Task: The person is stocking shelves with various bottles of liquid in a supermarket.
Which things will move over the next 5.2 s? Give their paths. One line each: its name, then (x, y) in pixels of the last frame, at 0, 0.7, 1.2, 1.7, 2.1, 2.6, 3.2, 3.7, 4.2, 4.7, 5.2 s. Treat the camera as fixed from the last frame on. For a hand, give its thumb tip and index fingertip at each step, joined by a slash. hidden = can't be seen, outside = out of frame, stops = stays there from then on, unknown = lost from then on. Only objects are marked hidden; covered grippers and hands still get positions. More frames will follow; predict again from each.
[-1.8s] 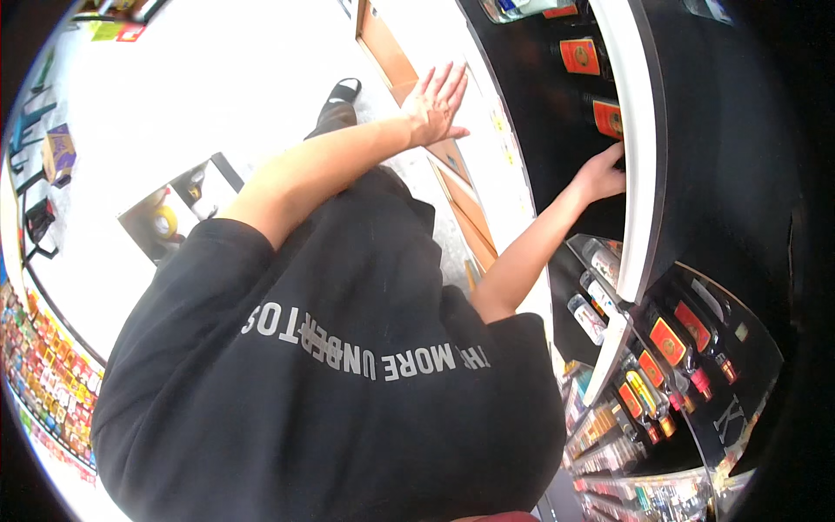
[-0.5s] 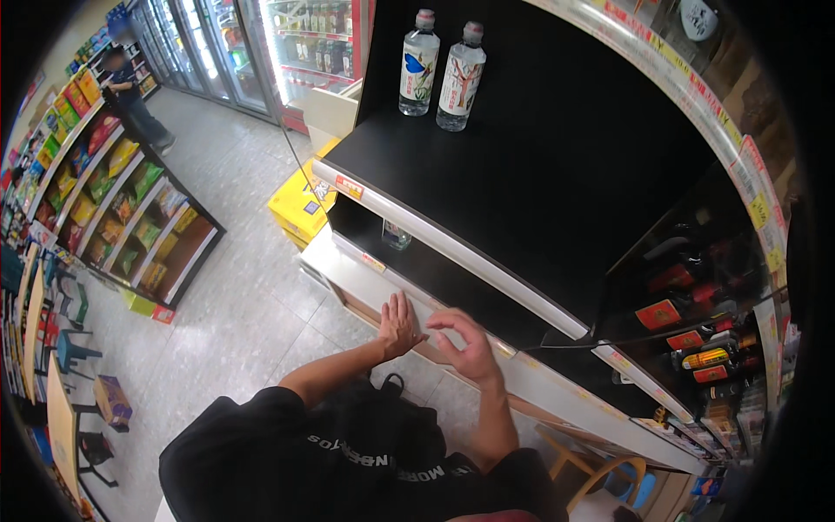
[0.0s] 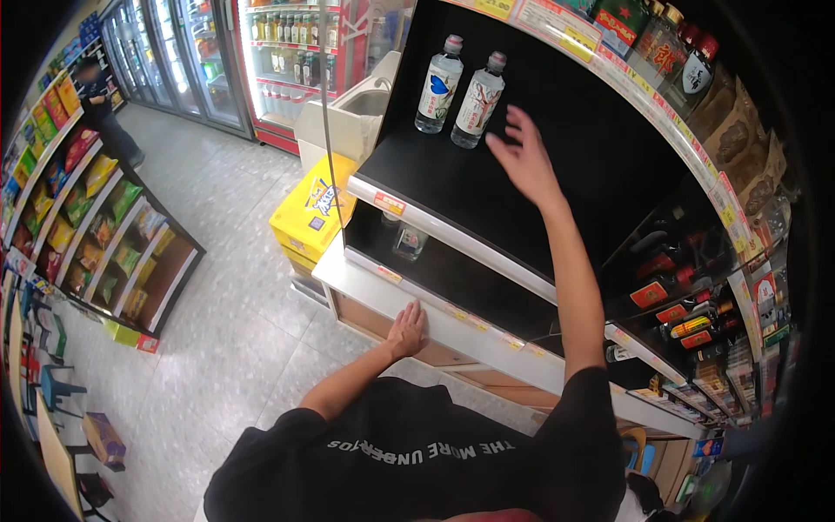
clear bottle with white and red label: (479, 103) (488, 108) (543, 242) (460, 313) (468, 262) (455, 251) stops
clear bottle with blue bird label: (438, 87) (438, 87) (438, 87) (438, 87) (438, 87) (438, 87) (438, 87) (438, 87) (433, 86) (460, 102) (595, 279)
left hand: (427, 341)/(422, 311) (401, 343)/(400, 320) (429, 333)/(442, 313) (402, 334)/(413, 334) (407, 340)/(407, 316) (419, 350)/(409, 317) (415, 351)/(408, 314) (414, 355)/(407, 315) (412, 347)/(409, 314) (406, 345)/(408, 315) (390, 346)/(402, 316)
right hand: (489, 141)/(510, 109) (479, 89)/(507, 83) (582, 253)/(616, 200) (477, 302)/(492, 286) (477, 247)/(508, 230) (455, 235)/(484, 216) (475, 259)/(500, 243) (475, 211)/(462, 197) (425, 66)/(469, 47) (451, 90)/(493, 77) (584, 282)/(647, 261)

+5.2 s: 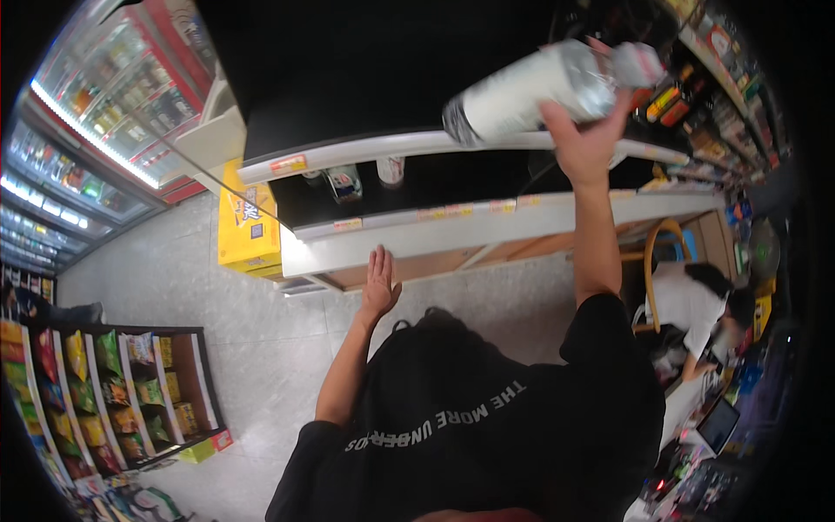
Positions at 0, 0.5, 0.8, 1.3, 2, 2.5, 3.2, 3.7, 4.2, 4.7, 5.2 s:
clear bottle with blue bird label: (541, 94) (466, 195) (459, 166) (438, 169) (449, 166) stops
small dark bottle with red cap and label: (606, 81) (606, 81) (606, 81) (606, 81) (606, 81) (606, 81) (606, 81) (592, 80) (622, 96) (659, 179) (569, 154)
left hand: (399, 285)/(389, 252) (431, 227)/(416, 195) (423, 253)/(422, 223) (419, 279)/(416, 247) (413, 278)/(416, 247) (493, 245)/(493, 219) (609, 149)/(606, 115) (585, 112)/(558, 76) (607, 117)/(595, 85) (631, 184)/(644, 159) (520, 190)/(482, 162)
right hand: (532, 104)/(584, 48) (455, 205)/(487, 182) (452, 161)/(480, 145) (432, 151)/(445, 139) (466, 211)/(476, 188) (597, 182)/(593, 174) (604, 55)/(614, 38) (583, 40)/(579, 37) (632, 74)/(624, 76) (695, 185)/(689, 173) (592, 132)/(591, 126)

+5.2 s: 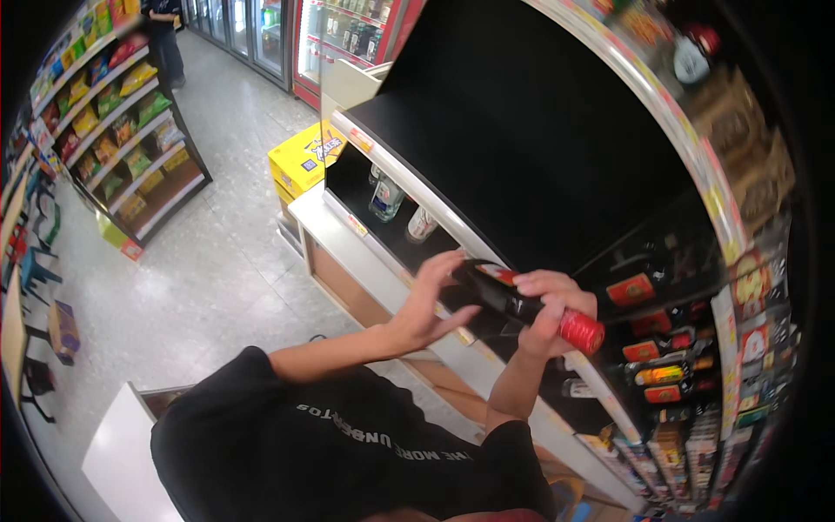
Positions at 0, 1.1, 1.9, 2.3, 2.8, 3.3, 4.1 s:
small dark bottle with red cap and label: (515, 296) (455, 71) (446, 67) stops
small dark bottle with red cap and label: (646, 350) (646, 350) (646, 350) (646, 350) (646, 350) (646, 350) (624, 323)
left hand: (471, 311)/(463, 259) (373, 303)/(365, 265) (370, 302)/(365, 265) (365, 296)/(359, 259) (376, 317)/(379, 294) (504, 394)/(517, 379) (467, 401)/(472, 387)
right hand: (549, 296)/(555, 295) (468, 42)/(481, 56) (459, 37)/(493, 43) (488, 55)/(504, 49) (468, 349)/(465, 342) (641, 371)/(654, 367) (656, 309)/(655, 306)

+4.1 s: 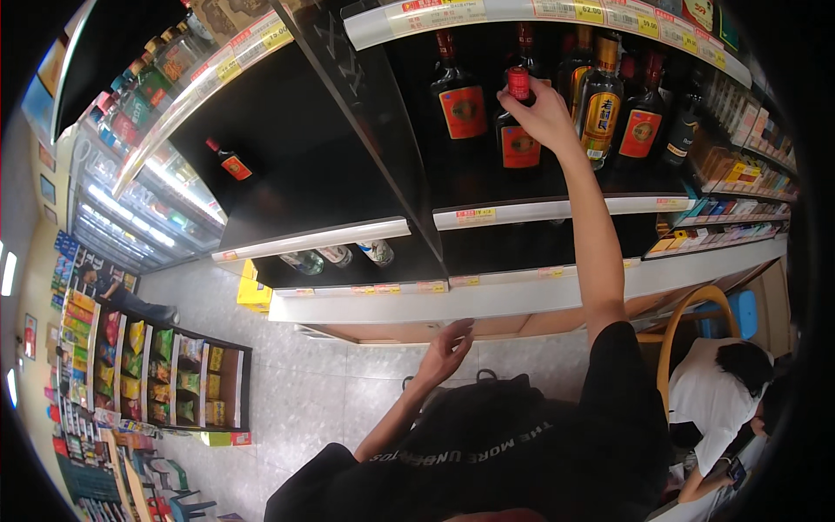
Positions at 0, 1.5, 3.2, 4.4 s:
small dark bottle with red cap and label: (519, 134) (285, 264) (242, 172) (223, 183)
left hand: (471, 338)/(470, 322) (317, 302)/(313, 285) (365, 330)/(354, 313) (428, 342)/(427, 323)
right hand: (500, 92)/(511, 89) (254, 243)/(257, 244) (212, 163)/(229, 156) (428, 267)/(419, 260)

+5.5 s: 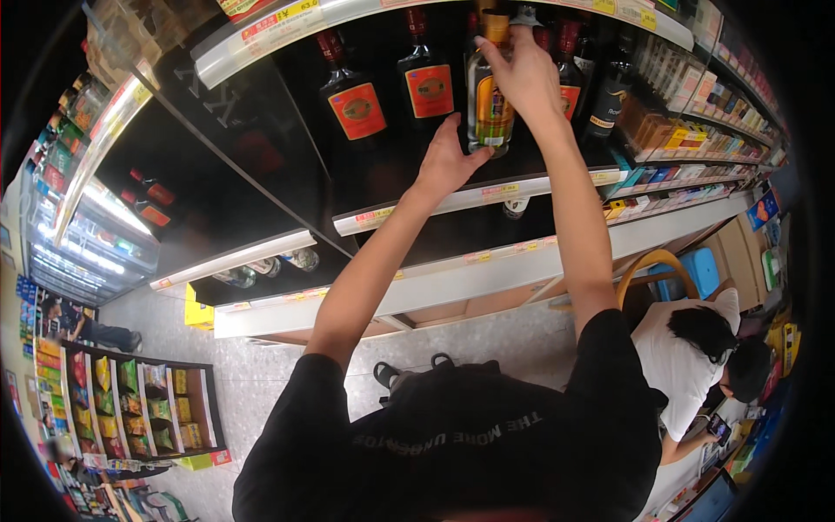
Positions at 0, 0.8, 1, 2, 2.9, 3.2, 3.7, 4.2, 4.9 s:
clear bottle with gold cap and label: (492, 98) (494, 107) (495, 107) (508, 95) (338, 292) (204, 271) (164, 188) (192, 159) (195, 157)
left hand: (487, 153)/(455, 116) (511, 158)/(473, 126) (511, 158)/(475, 125) (519, 156)/(481, 120) (342, 280)/(319, 247) (221, 256)/(184, 241) (203, 237)/(190, 231) (211, 244)/(205, 234) (208, 245)/(201, 229)
right hand: (475, 43)/(505, 35) (475, 51)/(473, 49) (482, 51)/(480, 51) (507, 44)/(516, 46) (329, 350)/(336, 317) (172, 301)/(162, 283) (143, 168)/(145, 171) (162, 135)/(172, 133) (160, 140)/(177, 124)

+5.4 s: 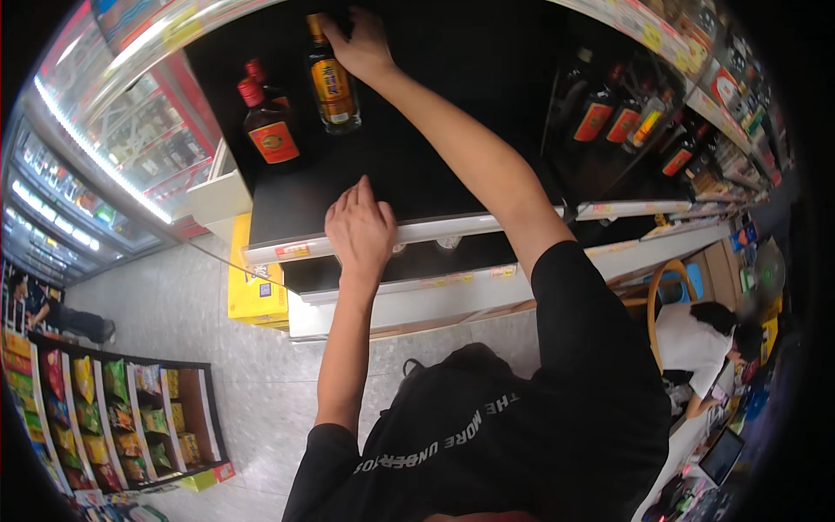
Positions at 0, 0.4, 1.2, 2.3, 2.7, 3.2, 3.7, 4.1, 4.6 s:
large dark bottle with red label: (595, 116) (595, 116) (595, 116) (570, 107) (588, 126) (611, 143) (606, 140) (615, 148) (686, 234)
left hand: (380, 200)/(367, 178) (372, 203)/(367, 180) (601, 255)/(607, 236) (582, 114)/(543, 94) (599, 134)/(561, 111) (612, 149)/(582, 126) (601, 174)/(569, 143) (602, 177)/(573, 141) (652, 225)/(666, 202)
right hand: (321, 26)/(350, 12) (419, 185)/(411, 169) (611, 255)/(602, 277) (631, 258)/(624, 273) (658, 203)/(648, 207) (612, 92)/(606, 74) (609, 92)/(599, 94) (626, 109)/(619, 108) (714, 244)/(709, 234)

